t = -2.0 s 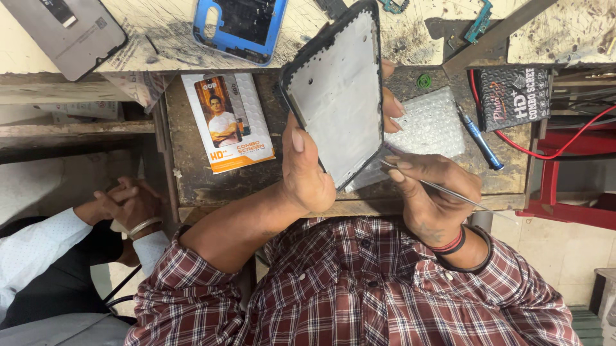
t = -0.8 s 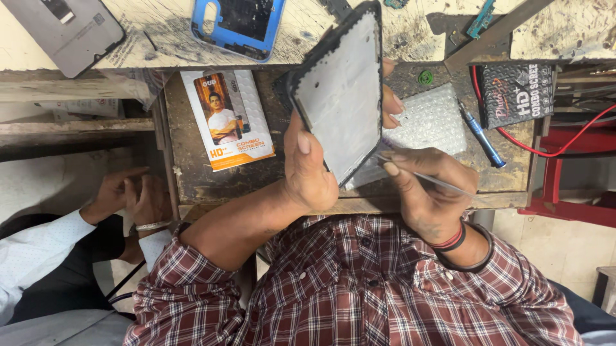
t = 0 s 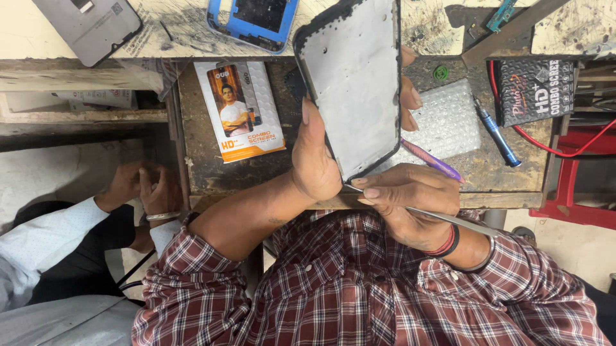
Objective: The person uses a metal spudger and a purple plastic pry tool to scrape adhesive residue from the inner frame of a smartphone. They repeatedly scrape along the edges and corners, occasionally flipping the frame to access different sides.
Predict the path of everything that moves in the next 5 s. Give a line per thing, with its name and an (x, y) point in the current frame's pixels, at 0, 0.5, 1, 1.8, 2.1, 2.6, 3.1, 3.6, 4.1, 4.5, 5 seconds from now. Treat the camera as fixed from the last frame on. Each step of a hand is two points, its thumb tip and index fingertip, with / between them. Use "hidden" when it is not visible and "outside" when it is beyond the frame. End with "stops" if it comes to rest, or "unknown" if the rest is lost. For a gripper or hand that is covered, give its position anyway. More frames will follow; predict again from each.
black and silver phone frame: (353, 85) (357, 84) (357, 83) (334, 74) (330, 73) (327, 74) (333, 81) (375, 91) (384, 92) (400, 108) (403, 131)
metal spudger: (424, 211) (423, 210) (420, 214) (455, 111) stops
purple toothbrush: (430, 160) (430, 160) (430, 160) (430, 160) (429, 160) (435, 166) (417, 180) (419, 179) (410, 161) (425, 167) (550, 94)
left hand: (298, 107)/(393, 60) (299, 96)/(390, 64) (307, 103)/(387, 58) (277, 90)/(370, 37) (274, 90)/(369, 43) (264, 93)/(360, 43) (267, 93)/(372, 43) (319, 83)/(402, 61) (313, 82)/(409, 71) (319, 96)/(409, 77) (376, 120)/(434, 89)
right hand: (366, 200)/(370, 192) (362, 200)/(364, 193) (362, 202)/(367, 197) (462, 148)/(477, 129) (428, 170)/(442, 157) (449, 172)/(438, 152) (449, 195)/(418, 170) (454, 181)/(425, 162) (446, 155)/(419, 138) (454, 146)/(426, 139) (520, 103)/(525, 89)

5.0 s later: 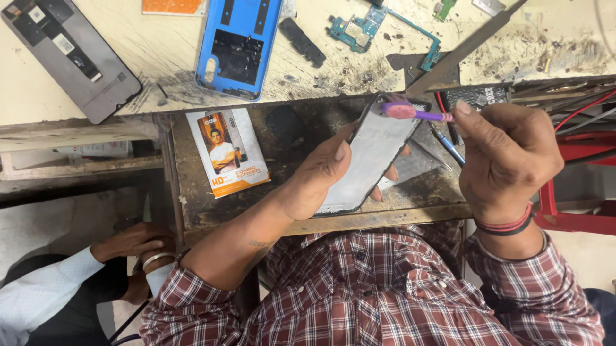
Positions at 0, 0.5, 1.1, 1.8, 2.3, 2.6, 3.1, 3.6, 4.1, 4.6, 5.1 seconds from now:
black and silver phone frame: (368, 156) (354, 161) (314, 152) (360, 159) (365, 163) (371, 167) (366, 162) (367, 162) (366, 162) (368, 159) (355, 144)
purple toothbrush: (445, 117) (422, 126) (448, 134) (461, 149) (434, 133) (426, 140) (457, 138) (457, 142) (458, 140) (453, 148) (453, 165)
left hand: (341, 149)/(390, 120) (334, 154)/(370, 126) (292, 136)/(338, 115) (340, 158)/(379, 126) (347, 158)/(387, 123) (356, 158)/(391, 125) (349, 152)/(393, 127) (345, 147)/(389, 128) (349, 151)/(393, 126) (351, 153)/(388, 126) (337, 131)/(371, 109)
right hand: (463, 125)/(462, 113) (454, 147)/(445, 121) (460, 170)/(462, 135) (465, 150)/(479, 141) (451, 137)/(453, 125) (447, 138)/(449, 131) (465, 145)/(472, 129) (470, 154)/(468, 134) (474, 155)/(469, 134) (475, 159)/(470, 137) (461, 177)/(457, 158)

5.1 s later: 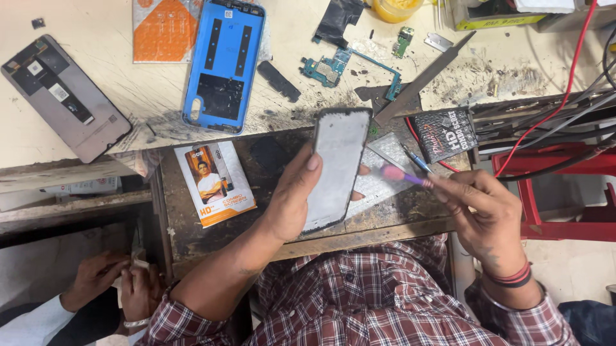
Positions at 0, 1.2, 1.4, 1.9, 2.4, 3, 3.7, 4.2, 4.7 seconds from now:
black and silver phone frame: (334, 169) (338, 164) (340, 166) (344, 166) (342, 165) (328, 163) (298, 160) (300, 163) (330, 162)
metal spudger: (387, 160) (456, 182) (450, 174) (415, 188) (410, 191) (403, 193) (591, 245) (433, 193) (410, 174)
purple toothbrush: (425, 183) (384, 196) stops
left hand: (316, 159)/(347, 137) (343, 170)/(343, 130) (345, 172)/(344, 131) (347, 175)/(350, 139) (343, 176)/(346, 136) (332, 177)/(333, 136) (306, 172)/(303, 126) (308, 169)/(306, 132) (334, 171)/(332, 130)
right hand: (436, 194)/(429, 176) (411, 190)/(417, 181) (400, 174)/(408, 167) (385, 164)/(385, 162) (382, 166)/(382, 166) (377, 170)/(368, 165) (503, 192)/(520, 205) (390, 176)/(382, 167) (382, 154)/(375, 150)

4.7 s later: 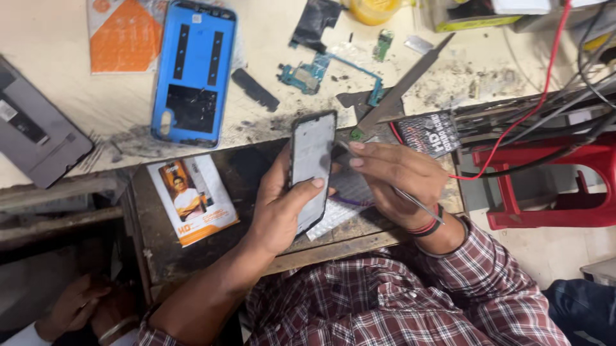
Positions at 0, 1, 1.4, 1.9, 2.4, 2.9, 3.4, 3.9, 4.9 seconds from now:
black and silver phone frame: (313, 171) (323, 175) stops
metal spudger: (395, 187) (393, 178) (394, 177) (395, 175) (397, 169) (400, 163) (402, 166) (399, 168) (406, 169)
left hand: (317, 181)/(314, 137) (324, 188)/(324, 141) stops
right hand: (366, 162)/(358, 160) (363, 148)/(357, 145) (363, 146)/(358, 144) (366, 149)/(359, 145) (367, 151)/(364, 146) (367, 149)/(368, 143) stops

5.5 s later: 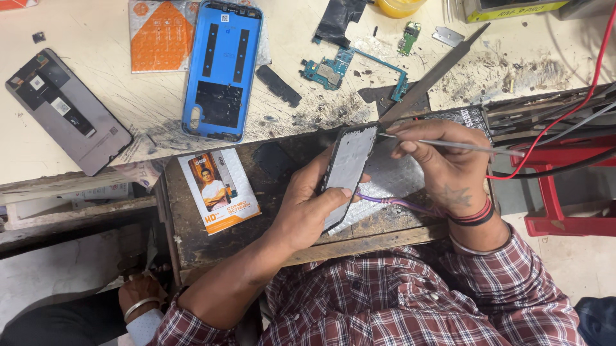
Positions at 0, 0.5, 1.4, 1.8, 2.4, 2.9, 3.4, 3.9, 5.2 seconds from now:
black and silver phone frame: (347, 175) (347, 175) (347, 175) (348, 175) (348, 175) (353, 167) (364, 173) (364, 175) (340, 173)
metal spudger: (450, 144) (454, 136) (447, 144) (447, 129) (437, 148) (417, 143) (410, 141) (415, 139) (413, 161)
left hand: (345, 190)/(351, 141) (345, 189)/(351, 140) (344, 189)/(350, 141) (345, 192)/(352, 142) (347, 190)/(352, 139) (355, 197)/(364, 147) (359, 204)/(373, 147) (358, 205)/(373, 148) (345, 190)/(353, 150)
right hand: (403, 142)/(404, 136) (409, 144)/(410, 136) (404, 140)/(404, 135) (412, 139)/(409, 133) (408, 138)/(403, 130) (384, 138)/(389, 130) (391, 144)/(399, 141) (394, 146)/(396, 144) (385, 163)/(390, 157)

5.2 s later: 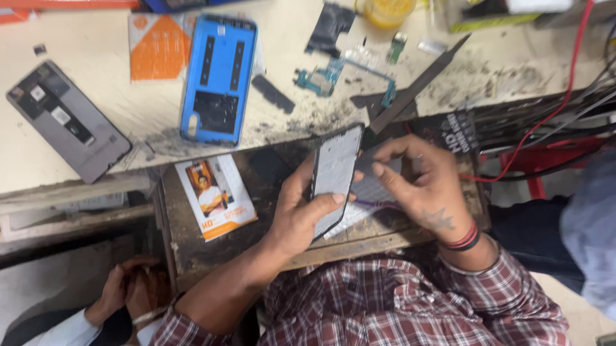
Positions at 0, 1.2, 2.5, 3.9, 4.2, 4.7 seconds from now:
black and silver phone frame: (334, 178) (343, 164) (326, 173) (334, 171) stops
metal spudger: (404, 165) (365, 159) (425, 158) (406, 182) stops
left hand: (339, 194)/(346, 155) (353, 190)/(350, 136) (331, 169)/(334, 134) (340, 174)/(338, 142) (339, 175)/(334, 140) (338, 175)/(332, 140)
right hand: (377, 168)/(382, 161) (351, 159)/(362, 149) (401, 156)/(387, 159) (365, 161)/(372, 158) stops

